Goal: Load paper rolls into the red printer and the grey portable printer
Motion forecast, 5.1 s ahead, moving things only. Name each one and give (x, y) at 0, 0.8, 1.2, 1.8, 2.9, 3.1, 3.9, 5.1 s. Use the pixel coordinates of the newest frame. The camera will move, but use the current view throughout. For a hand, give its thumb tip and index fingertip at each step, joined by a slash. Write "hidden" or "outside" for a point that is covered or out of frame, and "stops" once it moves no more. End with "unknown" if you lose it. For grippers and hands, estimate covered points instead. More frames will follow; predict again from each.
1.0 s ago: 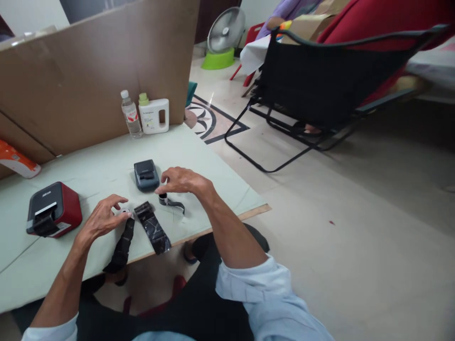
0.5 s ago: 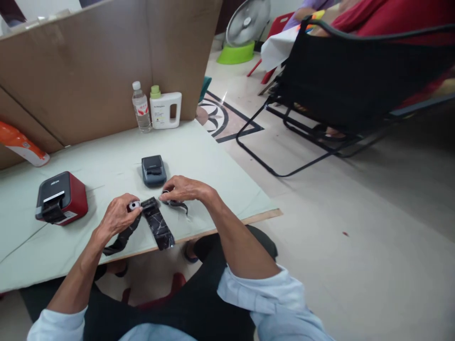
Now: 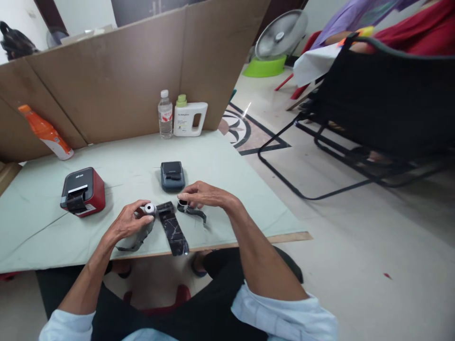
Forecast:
left hand: (153, 216)/(152, 204) (149, 218)/(153, 210) (146, 212)/(152, 204) (149, 212)/(155, 195) (147, 220)/(155, 189) (149, 218)/(154, 183) (148, 219)/(169, 194) (149, 220)/(165, 190)
right hand: (174, 199)/(182, 204) (175, 195)/(184, 202) (171, 188)/(172, 191) (154, 197)/(147, 200) (155, 204)/(151, 211) (156, 204)/(152, 212) (153, 211)/(149, 211) (153, 208)/(152, 211)

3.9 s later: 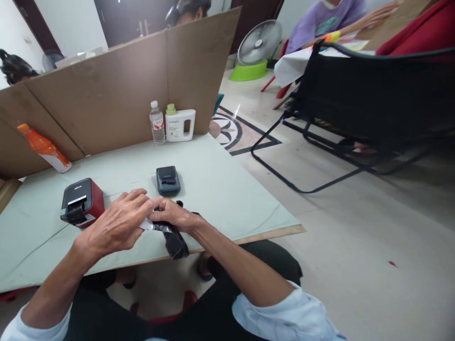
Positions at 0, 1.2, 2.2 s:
white paper roll with black trailing strip: (148, 221) (147, 216) (154, 207)
left hand: (146, 225)/(163, 200) (147, 226)/(159, 196) (155, 222)/(155, 179)
right hand: (149, 217)/(146, 217) (150, 214)/(150, 217) (158, 202)/(157, 214)

